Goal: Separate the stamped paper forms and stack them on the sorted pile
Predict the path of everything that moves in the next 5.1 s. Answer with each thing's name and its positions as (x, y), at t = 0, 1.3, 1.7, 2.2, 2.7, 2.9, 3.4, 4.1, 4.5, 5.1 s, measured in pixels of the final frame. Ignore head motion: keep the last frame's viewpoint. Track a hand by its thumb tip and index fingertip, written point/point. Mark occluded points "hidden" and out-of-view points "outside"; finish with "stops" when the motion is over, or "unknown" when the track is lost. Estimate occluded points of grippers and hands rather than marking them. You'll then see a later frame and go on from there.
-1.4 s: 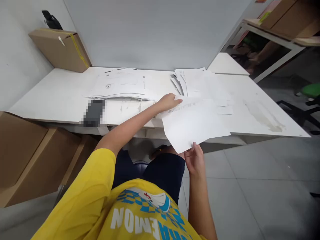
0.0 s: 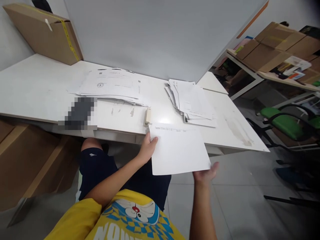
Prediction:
white paper set with one printed line: (179, 149) (210, 129) (199, 136) (171, 159) (172, 153) (172, 152) (173, 150) (176, 147) (176, 143) (254, 100)
left hand: (160, 137)/(158, 134) (170, 123)/(172, 121) (162, 124)/(163, 125) (146, 146)/(143, 146) (140, 141)/(137, 133) (140, 140)/(141, 137) (140, 141)/(142, 133) (142, 129)/(155, 120) (143, 127)/(156, 121) (142, 128)/(156, 118)
right hand: (218, 161)/(203, 153) (225, 134)/(229, 132) (224, 145)/(225, 143) (197, 159)/(195, 156) (197, 155)/(196, 153) (198, 155)/(196, 153) (200, 153)/(200, 151) (202, 152)/(200, 151) (203, 150)/(202, 148) (252, 138)/(257, 142)

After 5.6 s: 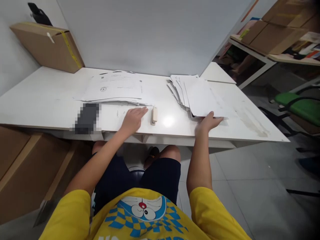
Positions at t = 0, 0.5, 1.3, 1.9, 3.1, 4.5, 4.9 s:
stamped white paper form set: (114, 87) (114, 87) (117, 93) (13, 67) (107, 137) (98, 141) (109, 142)
left hand: (137, 118)/(148, 109) (125, 104)/(127, 98) (120, 108)/(125, 97) (49, 94)/(47, 92) (95, 156)/(103, 147) unknown
right hand: (213, 112)/(219, 112) (210, 116)/(232, 117) (208, 117)/(219, 113) (177, 107)/(175, 103) (135, 114)/(134, 118) (129, 122)/(133, 128) (131, 125)/(129, 122)

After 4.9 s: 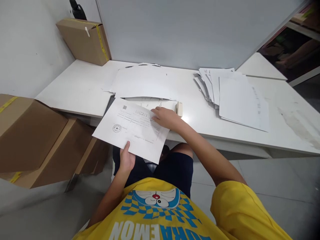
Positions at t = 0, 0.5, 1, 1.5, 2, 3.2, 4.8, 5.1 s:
stamped white paper form set: (134, 129) (135, 130) (150, 125) (179, 106) (164, 106) (212, 145) (238, 156) (237, 110)
left hand: (128, 140)/(126, 133) (127, 140)/(129, 133) (129, 140)/(126, 133) (141, 108)/(130, 97) (139, 111)/(136, 107) (173, 121)/(177, 112) (169, 121)/(182, 113) (169, 122)/(182, 113)
right hand: (154, 116)/(151, 114) (165, 140)/(163, 142) (176, 130)/(176, 127) (207, 115)/(205, 112) (197, 120)/(193, 118) (236, 153)/(231, 148) (274, 167)/(277, 166) (255, 130)/(253, 129)

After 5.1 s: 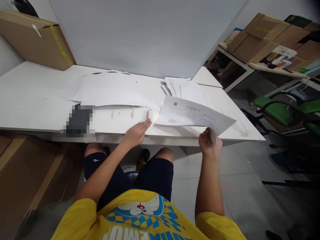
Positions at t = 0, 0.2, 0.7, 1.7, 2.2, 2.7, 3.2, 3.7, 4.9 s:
stamped white paper form set: (195, 115) (193, 105) (199, 106) (192, 101) (189, 96) (192, 98) stops
stamped white paper form set: (111, 90) (111, 90) (111, 90) (111, 90) (111, 90) (111, 90) (107, 90) (32, 95) (76, 125)
left hand: (143, 131)/(153, 122) (142, 132)/(153, 122) (142, 131)/(152, 123) (143, 131)/(152, 121) (143, 131)/(151, 121) (139, 120)/(145, 107) (116, 103)/(121, 95) (40, 130)/(18, 117) (80, 161)/(83, 145)
right hand: (209, 130)/(208, 130) (201, 123)/(203, 121) (198, 118)/(202, 118) (184, 116)/(193, 111) (184, 103)/(189, 100) (189, 109)/(188, 104) (187, 118)/(188, 113) (143, 107)/(139, 100) (139, 94)/(134, 94)

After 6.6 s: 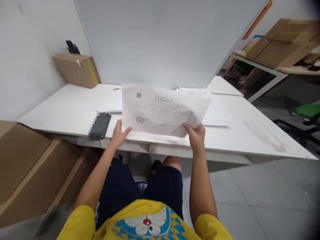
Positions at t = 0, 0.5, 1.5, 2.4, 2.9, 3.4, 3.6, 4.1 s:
stamped white paper form set: (162, 112) (163, 116) (181, 156) (188, 161) (191, 154) (226, 118) (211, 97) (207, 106)
left hand: (131, 126)/(125, 120) (134, 126)/(131, 121) (148, 139)/(153, 136) (164, 126)/(166, 123) (163, 128)/(165, 124) (164, 126)/(165, 123) (164, 128)/(164, 120) (143, 114)/(142, 105)
right hand: (183, 123)/(185, 118) (179, 129)/(183, 124) (209, 168)/(206, 162) (218, 172)/(216, 167) (223, 162)/(221, 157) (239, 147)/(246, 145) (219, 122)/(219, 119) (213, 112)/(223, 116)

